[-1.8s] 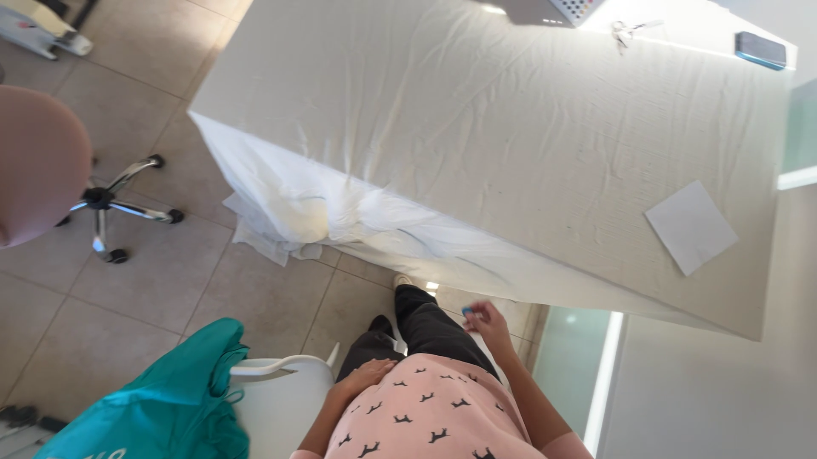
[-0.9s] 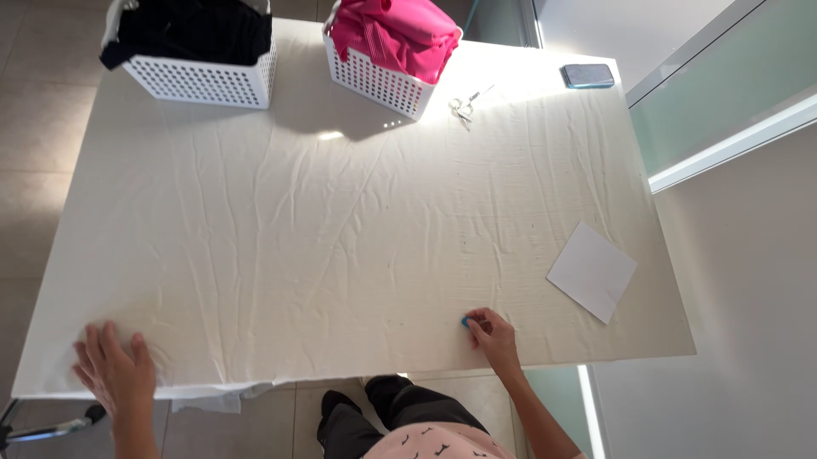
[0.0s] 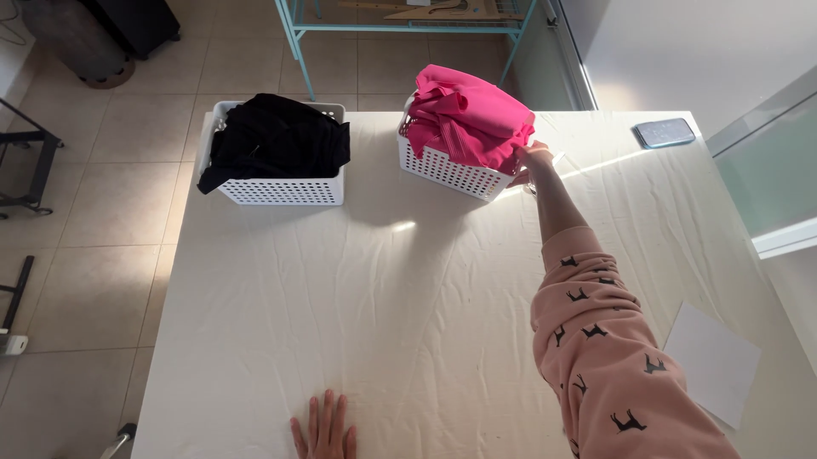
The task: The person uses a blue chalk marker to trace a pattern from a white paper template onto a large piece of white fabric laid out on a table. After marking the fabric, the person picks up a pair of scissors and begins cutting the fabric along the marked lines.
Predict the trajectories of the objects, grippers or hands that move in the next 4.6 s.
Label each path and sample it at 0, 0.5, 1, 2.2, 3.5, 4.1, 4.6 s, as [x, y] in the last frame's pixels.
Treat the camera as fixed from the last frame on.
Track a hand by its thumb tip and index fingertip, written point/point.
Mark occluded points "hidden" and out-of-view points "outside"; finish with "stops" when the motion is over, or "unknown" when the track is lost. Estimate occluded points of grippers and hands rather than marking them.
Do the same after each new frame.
blue chalk marker: [578, 439] [569, 432] [569, 432] hidden [420, 392] stops
white basket of pink fabric: [466, 134] [486, 180] [310, 436] [295, 418] stops
white paper template: [712, 361] [712, 361] [712, 361] [713, 357] [372, 281] stops
metal scissors: [544, 181] [544, 181] [544, 181] [544, 181] [545, 174] [571, 167] [522, 393]
left hand: [356, 426]/[342, 398] [355, 431]/[345, 405] outside [585, 451]/[593, 425] [423, 406]/[416, 385] [462, 442]/[453, 419] outside
right hand: [512, 144]/[526, 149] [553, 201]/[550, 190] [409, 432]/[401, 376] [659, 378]/[688, 353] [543, 167]/[563, 161] [569, 153]/[569, 155] [528, 386]/[520, 401]

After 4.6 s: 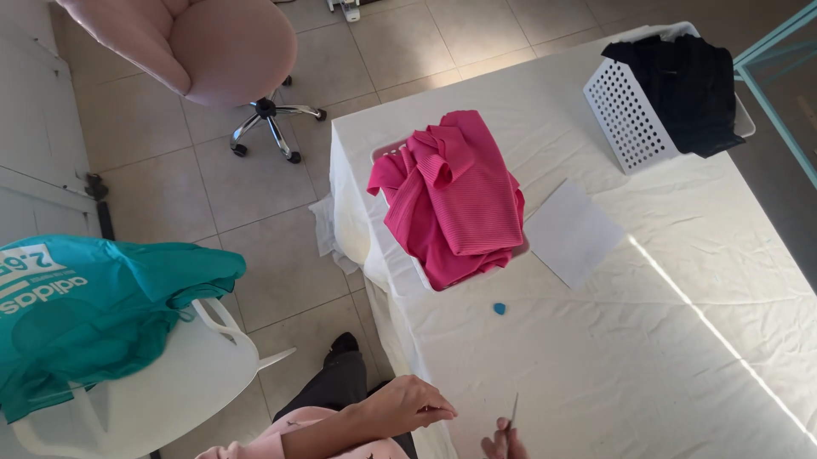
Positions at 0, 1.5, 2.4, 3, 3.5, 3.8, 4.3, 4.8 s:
metal scissors: [512, 421] outside outside [783, 69] outside outside outside outside
left hand: [447, 418]/[450, 416] outside outside outside/[806, 74] outside outside outside outside
right hand: [517, 427]/[501, 422] outside outside [777, 64]/[774, 69] outside outside outside outside

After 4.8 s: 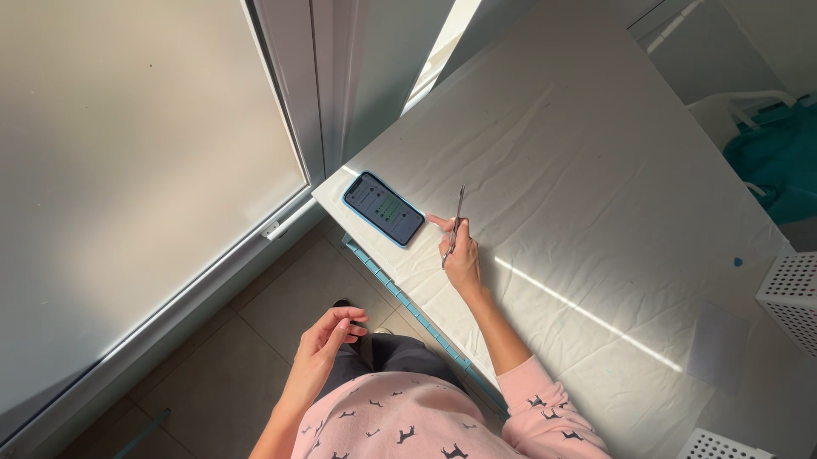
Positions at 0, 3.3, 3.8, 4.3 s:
blue chalk marker: [738, 261] [696, 259] [686, 338] [712, 363]
metal scissors: [454, 227] hidden hidden outside
left hand: [347, 319]/[365, 316] [695, 265]/[705, 258] [692, 348]/[704, 343] outside

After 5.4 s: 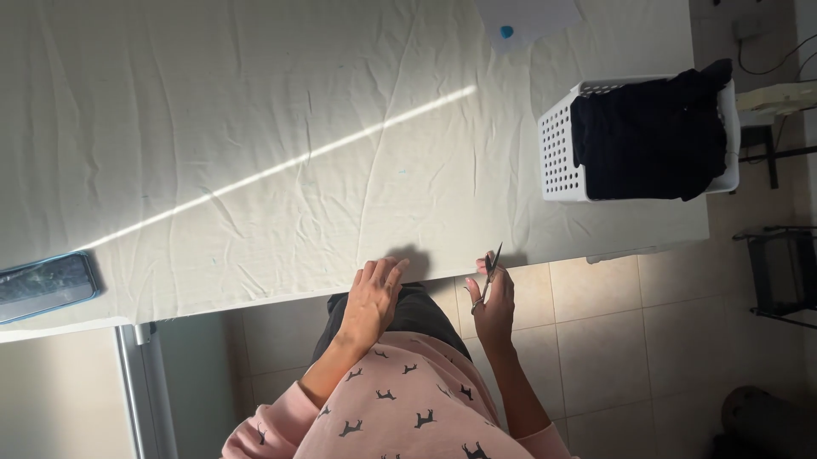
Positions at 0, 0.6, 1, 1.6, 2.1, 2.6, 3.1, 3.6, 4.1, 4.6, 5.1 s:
metal scissors: [488, 278] [615, 259] [768, 199] [704, 143] [725, 160] [733, 162] [467, 302] [445, 313] [445, 315] [436, 313] [433, 306]
white basket of black fabric: [638, 136] [638, 136] [638, 136] [615, 151] [619, 168] [614, 172] [623, 171] stops
left hand: [399, 284]/[407, 261] [461, 306]/[493, 265] [509, 300]/[533, 270] [583, 229]/[588, 212] [573, 255]/[595, 237] [575, 280]/[589, 264] [394, 282]/[396, 272] [411, 298]/[423, 269] [410, 295]/[417, 267] [399, 297]/[419, 279] [405, 296]/[422, 280]
right hand: [467, 278]/[479, 270] [595, 249]/[612, 249] [754, 182]/[760, 180] [693, 153]/[681, 132] [705, 173]/[693, 155] [711, 168]/[708, 159] [447, 331]/[449, 309] [431, 340]/[434, 339] [432, 340]/[431, 333] [422, 333]/[423, 329] [419, 322]/[422, 329]

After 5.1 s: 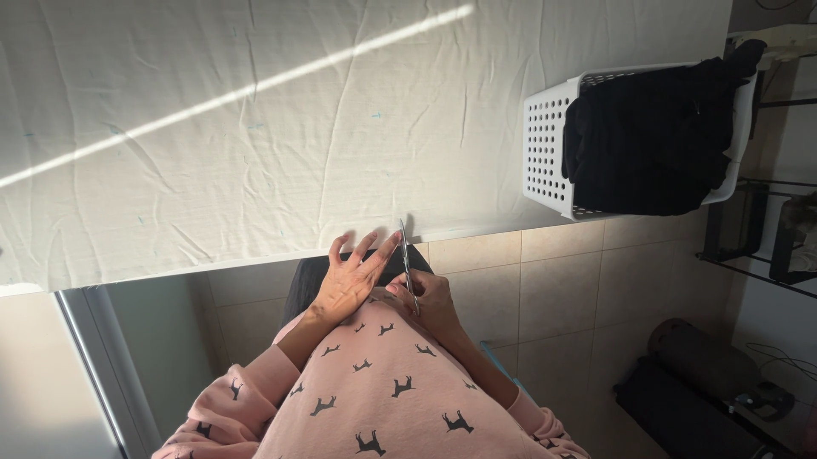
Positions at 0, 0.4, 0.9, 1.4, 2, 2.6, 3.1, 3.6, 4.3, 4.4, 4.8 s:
metal scissors: [407, 268] [410, 269] [409, 266] [409, 261] [406, 243] [400, 229] [399, 222] [396, 210] [393, 201] [393, 199] [393, 194]
left hand: [376, 257]/[396, 240] [377, 255]/[397, 237] [377, 259]/[396, 240] [375, 259]/[397, 241] [376, 263]/[390, 251] [373, 266]/[383, 255] [371, 267]/[386, 250] [373, 267]/[389, 248] stops
right hand: [391, 286]/[393, 291] [392, 286]/[397, 296] [391, 283]/[396, 294] [390, 279]/[399, 298] [389, 262]/[400, 282] [382, 244]/[390, 267] [380, 234]/[387, 257] [376, 223]/[383, 247] [372, 217]/[380, 237] [370, 215]/[378, 237] [370, 208]/[378, 228]

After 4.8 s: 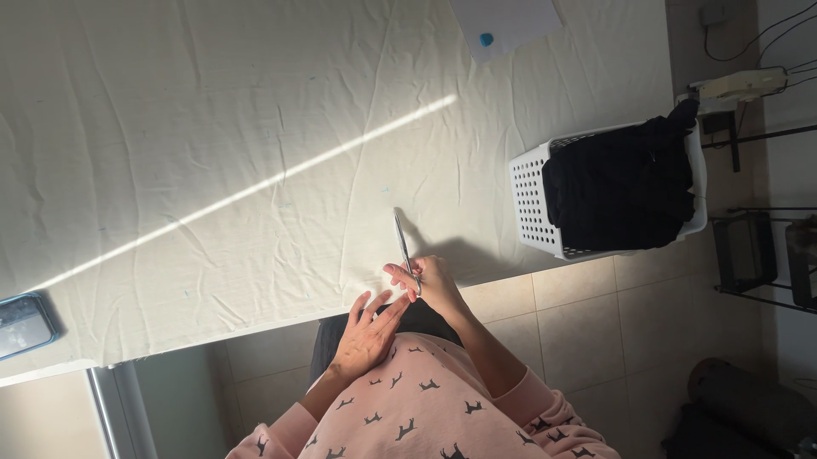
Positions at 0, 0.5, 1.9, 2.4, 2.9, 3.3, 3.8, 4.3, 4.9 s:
metal scissors: [406, 254] [403, 243] [394, 217] [392, 209] [390, 198] [388, 188] [387, 172] [388, 165] [390, 162]
left hand: [398, 321]/[410, 299] [390, 326]/[407, 297] [390, 328]/[409, 297] [390, 328]/[409, 298] [391, 329]/[408, 298] [389, 328]/[408, 298] [390, 328]/[409, 299] [403, 292]/[416, 277] [401, 256]/[415, 236]
right hand: [388, 268]/[396, 286] [384, 263]/[396, 278] [372, 235]/[386, 253] [368, 226]/[381, 242] [367, 210]/[379, 230] [363, 199]/[382, 223] [364, 181]/[380, 207] [365, 172]/[378, 197] [367, 165]/[380, 193]

